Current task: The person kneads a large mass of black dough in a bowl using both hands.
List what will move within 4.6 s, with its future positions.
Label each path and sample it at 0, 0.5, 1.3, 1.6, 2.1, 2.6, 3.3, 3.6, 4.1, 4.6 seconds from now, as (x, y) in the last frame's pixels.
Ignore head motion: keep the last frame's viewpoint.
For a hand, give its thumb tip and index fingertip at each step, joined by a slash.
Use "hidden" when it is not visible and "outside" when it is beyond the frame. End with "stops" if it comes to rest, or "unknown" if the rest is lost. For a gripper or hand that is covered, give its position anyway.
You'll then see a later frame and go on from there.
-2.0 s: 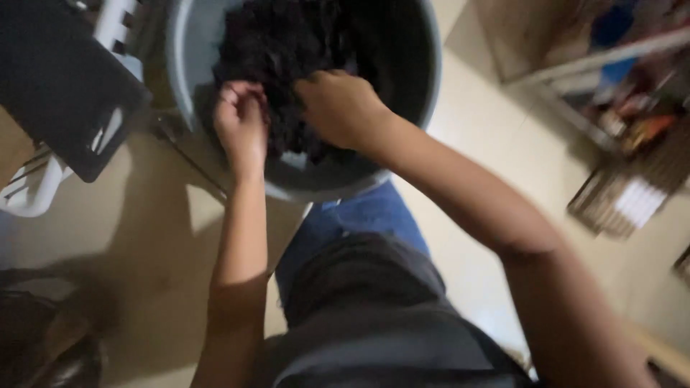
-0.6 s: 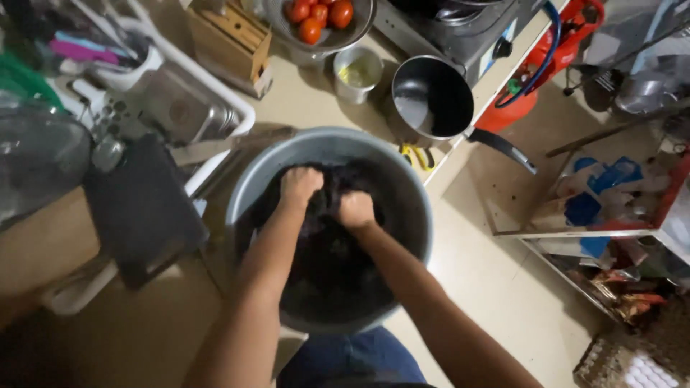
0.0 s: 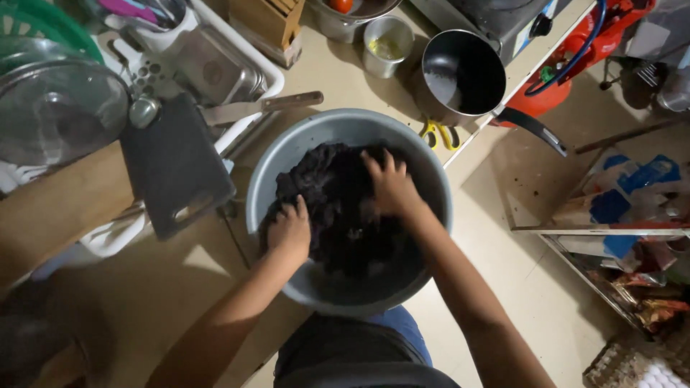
black dough: (337, 207) (327, 202) (332, 206) (335, 201) (326, 198) (323, 200) (314, 192) (316, 178) stops
left hand: (301, 224)/(303, 195) (304, 199)/(301, 202) (325, 218)/(331, 182) (332, 190)/(340, 152) (332, 184)/(328, 161) (331, 164)/(323, 154) (318, 226)/(330, 205) (321, 199)/(331, 186) (329, 179)/(321, 178) (320, 218)/(317, 187)
right hand: (363, 207)/(362, 151) (334, 186)/(329, 152) (370, 248)/(338, 203) (348, 225)/(328, 175) (336, 196)/(333, 175) (347, 169)/(350, 163) (355, 221)/(346, 191) (353, 205)/(349, 178) (363, 178)/(356, 162) (348, 213)/(358, 183)

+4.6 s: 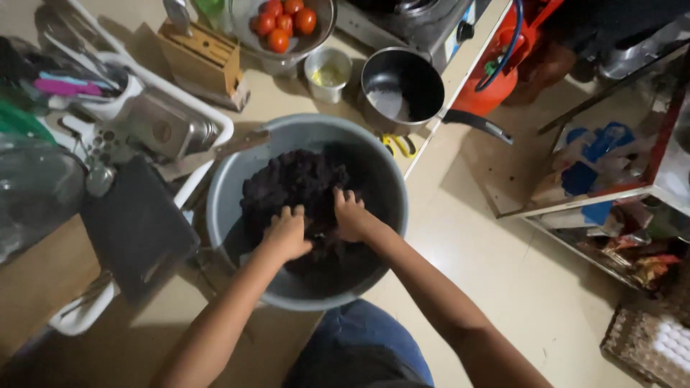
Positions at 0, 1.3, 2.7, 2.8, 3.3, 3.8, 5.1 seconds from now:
black dough: (300, 202) (301, 217) (307, 184) (301, 194) (304, 210) (303, 221) (305, 202)
left hand: (307, 239)/(298, 210) (285, 239)/(266, 241) (268, 164)/(279, 168) (271, 164)/(276, 168) (315, 229)/(286, 199) (301, 263)/(286, 239) (283, 210)/(282, 215)
right hand: (334, 228)/(337, 197) (315, 202)/(331, 184) (300, 139)/(292, 157) (301, 150)/(295, 158) (323, 232)/(308, 206) (333, 256)/(333, 234) (331, 186)/(333, 197)

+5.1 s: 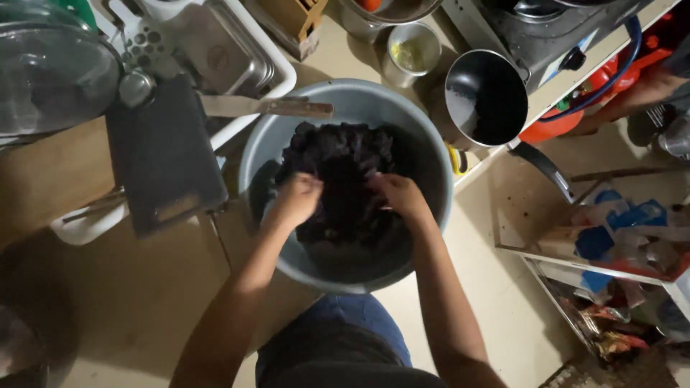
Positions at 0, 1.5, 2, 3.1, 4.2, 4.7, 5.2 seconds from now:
black dough: (342, 181) (323, 203) (333, 193) (322, 236) (322, 220) (315, 244) (316, 239)
left hand: (319, 181)/(314, 185) (335, 233)/(322, 202) (315, 205)/(315, 195) (297, 242)/(298, 233) (331, 214)/(326, 181) (272, 272)/(280, 257) (317, 199)/(313, 186)
right hand: (374, 177)/(370, 187) (324, 204)/(310, 166) (315, 204)/(308, 187) (312, 312)/(306, 241) (330, 168)/(334, 166) (296, 237)/(287, 205) (323, 302)/(311, 263)

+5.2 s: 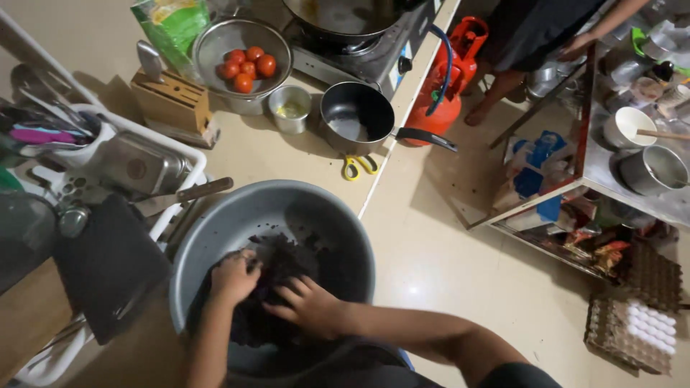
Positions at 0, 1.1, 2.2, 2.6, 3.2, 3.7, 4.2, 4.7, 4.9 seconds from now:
black dough: (270, 291) (286, 297) (284, 265) (280, 252) (290, 265) (286, 263) (281, 252) (277, 249) (277, 258)
left hand: (256, 260)/(251, 254) (250, 287)/(242, 300) (285, 238)/(273, 219) (270, 220)/(264, 229) (264, 224)/(262, 234) (303, 312)/(295, 274) (295, 318)/(283, 307) (277, 261)/(260, 235) (276, 259)/(253, 220)
right hand: (298, 337)/(270, 311) (293, 263)/(300, 257) (290, 265)/(278, 223) (278, 247)/(278, 227) (288, 236)/(290, 236) (331, 288)/(293, 252) (327, 304)/(325, 245) (282, 268)/(288, 223) (281, 266)/(275, 210)

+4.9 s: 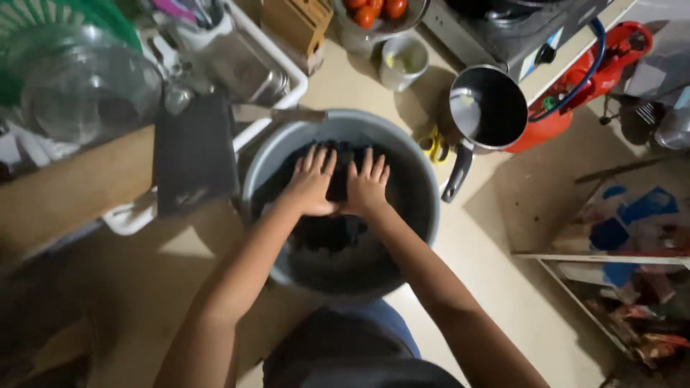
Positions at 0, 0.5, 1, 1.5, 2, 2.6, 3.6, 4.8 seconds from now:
black dough: (332, 196) (332, 184) (332, 186) (320, 182) (319, 181) (317, 180) (337, 178) (333, 204)
left hand: (331, 197)/(329, 149) (338, 146)/(329, 151) (333, 136)/(321, 140) (330, 253)/(313, 197) (333, 259)/(317, 201) (329, 247)/(315, 197) (308, 130)/(307, 146) (343, 199)/(339, 168)
right hand: (331, 204)/(352, 150) (336, 181)/(343, 152) (344, 160)/(345, 151) (339, 239)/(318, 179) (333, 221)/(302, 159) (335, 211)/(302, 159) (367, 116)/(344, 126) (366, 218)/(382, 166)

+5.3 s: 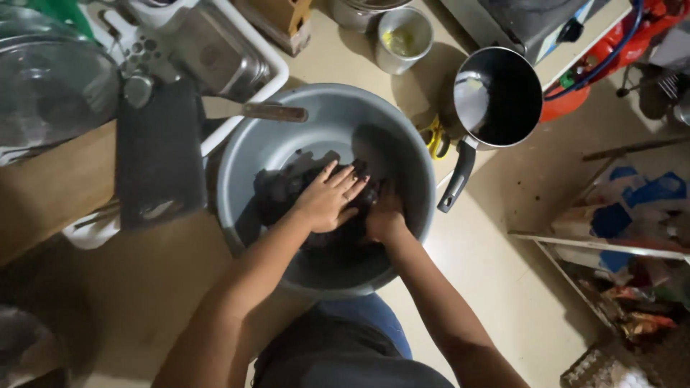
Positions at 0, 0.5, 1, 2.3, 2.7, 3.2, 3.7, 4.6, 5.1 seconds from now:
black dough: (323, 210) (325, 207) (314, 209) (305, 207) stops
large grey plastic bowl: (327, 190) (327, 190) (327, 190) (311, 194) (302, 201) (307, 204) (310, 205) (313, 203) (311, 195)
left hand: (357, 212)/(366, 177) (317, 200)/(303, 157) (323, 221)/(304, 168) (314, 226)/(307, 226) (311, 228)/(308, 226) (314, 230)/(310, 226) (313, 232)/(308, 227) (313, 233)/(308, 225) (310, 227)/(306, 220)
right hand: (369, 231)/(373, 187) (345, 228)/(377, 180) (314, 248)/(344, 215) (320, 231)/(327, 218) (311, 239)/(323, 221) (315, 242)/(327, 228) (313, 242)/(328, 227) (313, 241)/(326, 228) (313, 237)/(326, 225)

